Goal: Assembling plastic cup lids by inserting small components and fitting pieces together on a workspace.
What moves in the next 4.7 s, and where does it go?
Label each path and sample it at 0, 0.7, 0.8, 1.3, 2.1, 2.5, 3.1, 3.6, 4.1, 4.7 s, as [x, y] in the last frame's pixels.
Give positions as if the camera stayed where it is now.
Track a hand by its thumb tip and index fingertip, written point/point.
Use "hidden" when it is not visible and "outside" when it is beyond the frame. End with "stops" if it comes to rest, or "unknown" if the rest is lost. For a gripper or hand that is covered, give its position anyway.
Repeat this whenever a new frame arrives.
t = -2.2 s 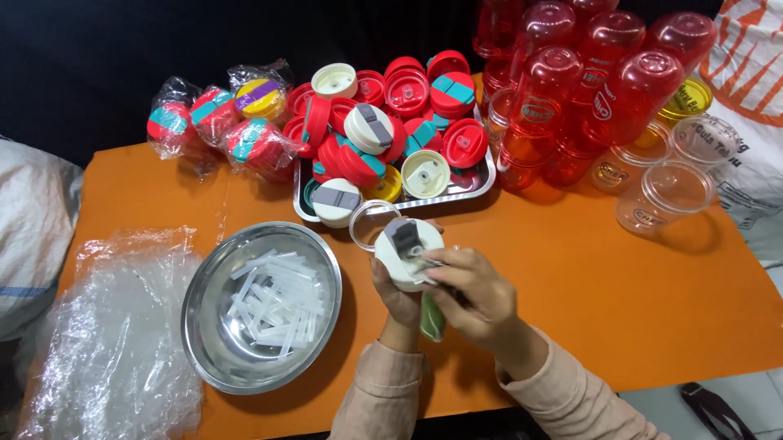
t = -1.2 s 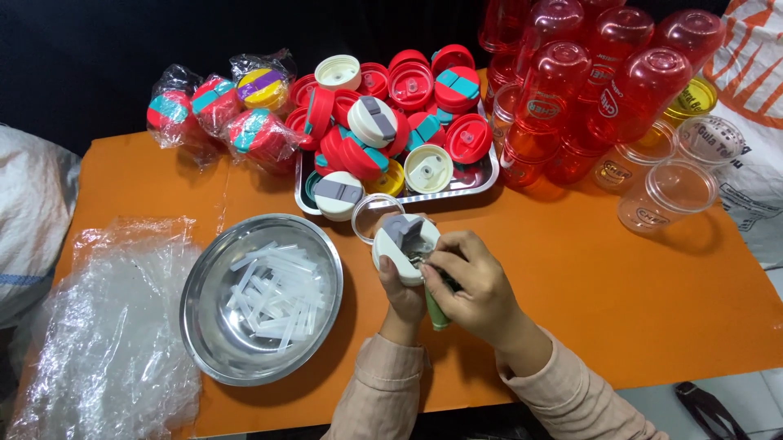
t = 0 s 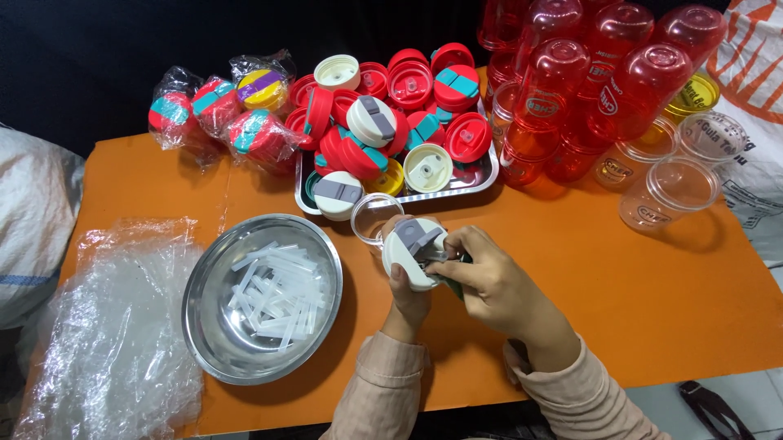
white lid with gray flip tab: [414, 252] [412, 249] [418, 253] [405, 249] [415, 249] [424, 249] [430, 241] [428, 241] [432, 242] [438, 243]
green patterned cloth: [448, 266] [460, 257] [461, 261] [454, 248] [455, 266] [470, 245] [478, 265] [479, 256] [480, 248] [486, 243]
left hand: [385, 260]/[406, 214] [404, 261]/[401, 223] [414, 267]/[406, 226] [405, 260]/[390, 211] [376, 249]/[410, 207] [385, 251]/[392, 201] [448, 258]/[417, 206] [456, 264]/[413, 212] [463, 264]/[420, 213] [462, 264]/[423, 215]
right hand: [449, 263]/[432, 272] [475, 277]/[441, 253] [473, 277]/[450, 260] [458, 268]/[439, 259] [456, 271]/[431, 280] [469, 253]/[441, 253] [467, 244]/[454, 236] [452, 243]/[456, 238] [457, 232]/[465, 234] [464, 229]/[473, 228]

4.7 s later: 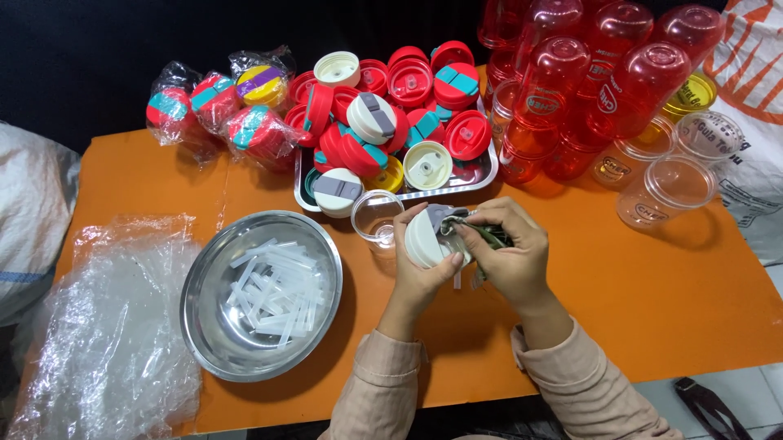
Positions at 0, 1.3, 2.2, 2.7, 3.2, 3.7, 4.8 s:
white lid with gray flip tab: [434, 237] [425, 237] [419, 231] [417, 231] [416, 232] [425, 234] [411, 232]
green patterned cloth: [482, 237] [483, 260] [464, 259] [457, 264] [463, 263] hidden [470, 262]
left hand: [459, 258]/[420, 209] [434, 251]/[407, 205] [394, 236]/[401, 203] [429, 244]/[401, 203] [421, 240]/[408, 206] [433, 244]/[417, 206] [389, 238]/[412, 209]
right hand: [461, 223]/[470, 222] [476, 224]/[458, 198] [434, 252]/[433, 240] [425, 256]/[429, 239] [423, 256]/[428, 231] [426, 259]/[423, 236] [425, 268]/[447, 225]

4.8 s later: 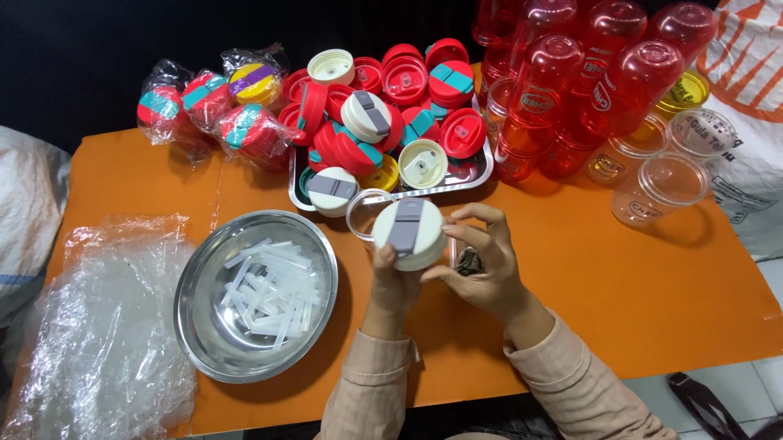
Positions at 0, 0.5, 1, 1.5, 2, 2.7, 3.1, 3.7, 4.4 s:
white lid with gray flip tab: [410, 232] [432, 232] [442, 245] [449, 259] [444, 253] [443, 249] [442, 255] [447, 241] [412, 234]
green patterned cloth: [469, 262] [473, 264] [485, 271] [499, 269] [495, 276] [474, 263] [477, 262] [472, 266] [466, 270]
left hand: [388, 238]/[410, 209] [409, 259]/[412, 205] [458, 269]/[433, 229] [461, 264]/[450, 224] [458, 259]/[444, 232] [449, 257]/[437, 232] [452, 262]/[435, 237] [444, 266]/[432, 215] [372, 231]/[413, 218]
right hand: [423, 268]/[446, 225] [431, 264]/[448, 225] [461, 239]/[461, 222] [469, 235]/[465, 226] [466, 239]/[461, 238] [440, 249]/[447, 232] [449, 243]/[442, 237] [454, 239]/[451, 234] [512, 198]/[504, 194]

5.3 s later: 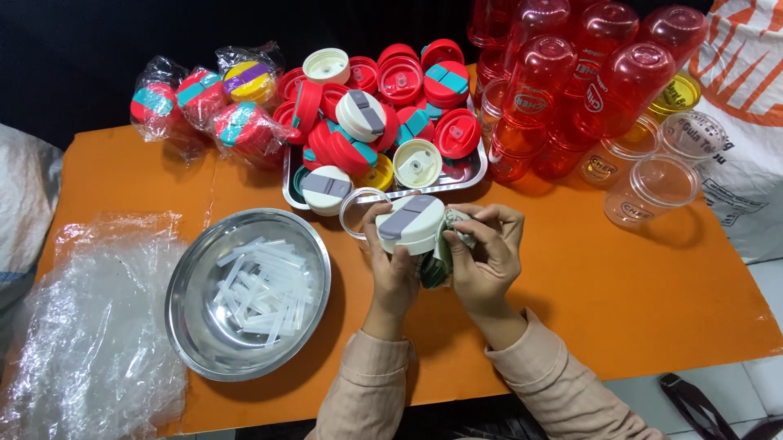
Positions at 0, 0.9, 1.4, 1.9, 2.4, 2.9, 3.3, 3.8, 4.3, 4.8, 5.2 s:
green patterned cloth: [443, 253] [441, 255] [443, 249] [443, 253] [430, 259] [435, 251] [445, 244] [443, 248] [461, 254] [454, 248] [448, 253]
left hand: [396, 245]/[385, 205] [410, 250]/[377, 204] [374, 241]/[377, 199] [372, 259]/[386, 199] [358, 237]/[398, 194] [381, 248]/[392, 198] [395, 260]/[381, 195] [402, 266]/[359, 196] [386, 253]/[409, 197] [385, 246]/[411, 195] [369, 252]/[385, 199]
right hand: [450, 227]/[457, 227] [447, 235]/[434, 243] [460, 232]/[444, 239] [454, 250]/[440, 256] [450, 268]/[432, 274] [445, 264]/[429, 273] [456, 256]/[443, 262] [451, 253]/[444, 264] [466, 252]/[462, 257] [465, 246]/[450, 252] [465, 243]/[454, 250]

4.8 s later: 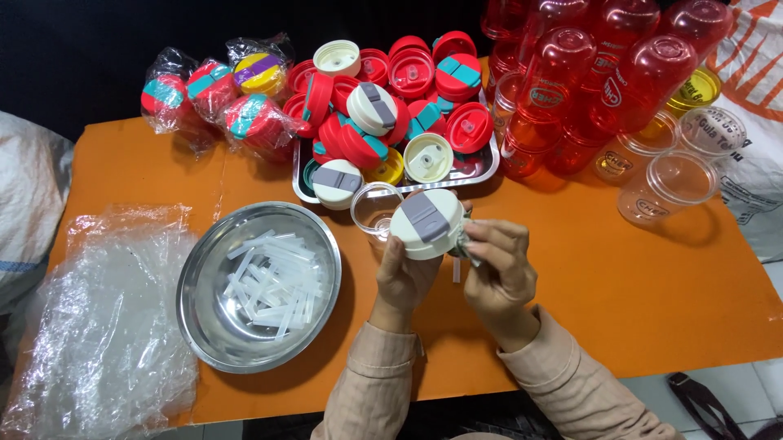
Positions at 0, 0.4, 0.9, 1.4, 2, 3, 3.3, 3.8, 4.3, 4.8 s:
white lid with gray flip tab: [427, 224] [420, 227] [433, 221] [425, 220] [422, 216] [434, 226] [444, 222] [451, 236] [448, 243] [411, 222]
green patterned cloth: [466, 244] [460, 249] [436, 269] [458, 255] [463, 252] [465, 260] [469, 259] [487, 244] [480, 246] [445, 279]
left hand: [396, 241]/[422, 190] [380, 247]/[395, 193] [412, 247]/[413, 204] [415, 254]/[403, 201] [426, 247]/[400, 193] [453, 267]/[411, 190] [465, 267]/[403, 191] [465, 286]/[432, 194] [435, 287]/[455, 204] [379, 243]/[412, 187]
right hand: [477, 242]/[463, 248] [478, 239]/[466, 246] [441, 273]/[433, 274] [465, 251]/[454, 244] [479, 240]/[452, 236] [477, 253]/[460, 254] [486, 251]/[470, 258] [508, 233]/[486, 241] [498, 219]/[490, 224] [461, 229]/[458, 226]

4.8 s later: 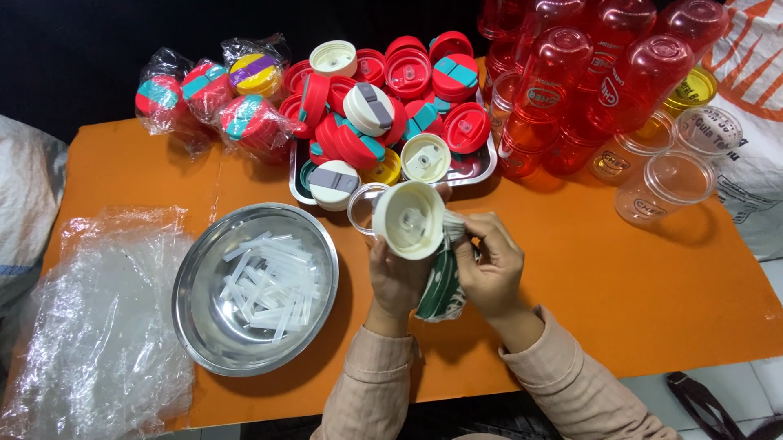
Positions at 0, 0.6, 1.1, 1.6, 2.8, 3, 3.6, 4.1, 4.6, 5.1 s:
white lid with gray flip tab: [409, 220] [429, 226] [426, 227] [426, 230] [429, 233] [431, 232] [431, 236] [424, 233] [428, 235] [440, 240]
green patterned cloth: [443, 276] [487, 240] [437, 221] [452, 215] [470, 267] [477, 255] [466, 281] [462, 312] [431, 249] [472, 273]
left hand: [377, 241]/[409, 184] [381, 228]/[439, 209] [381, 220]/[434, 206] [383, 221]/[440, 213] [384, 215]/[429, 213] [384, 210]/[433, 204] [388, 218]/[434, 207] [383, 223]/[423, 207] [383, 222]/[430, 208] [400, 216]/[456, 219]
right hand: [458, 227]/[455, 224] [509, 204]/[506, 193] [447, 222]/[432, 210] [451, 238]/[442, 222] [459, 265]/[446, 250] [465, 217]/[456, 201] [455, 230]/[440, 230] [433, 266]/[432, 262] [453, 268]/[430, 266] [462, 225]/[435, 227]

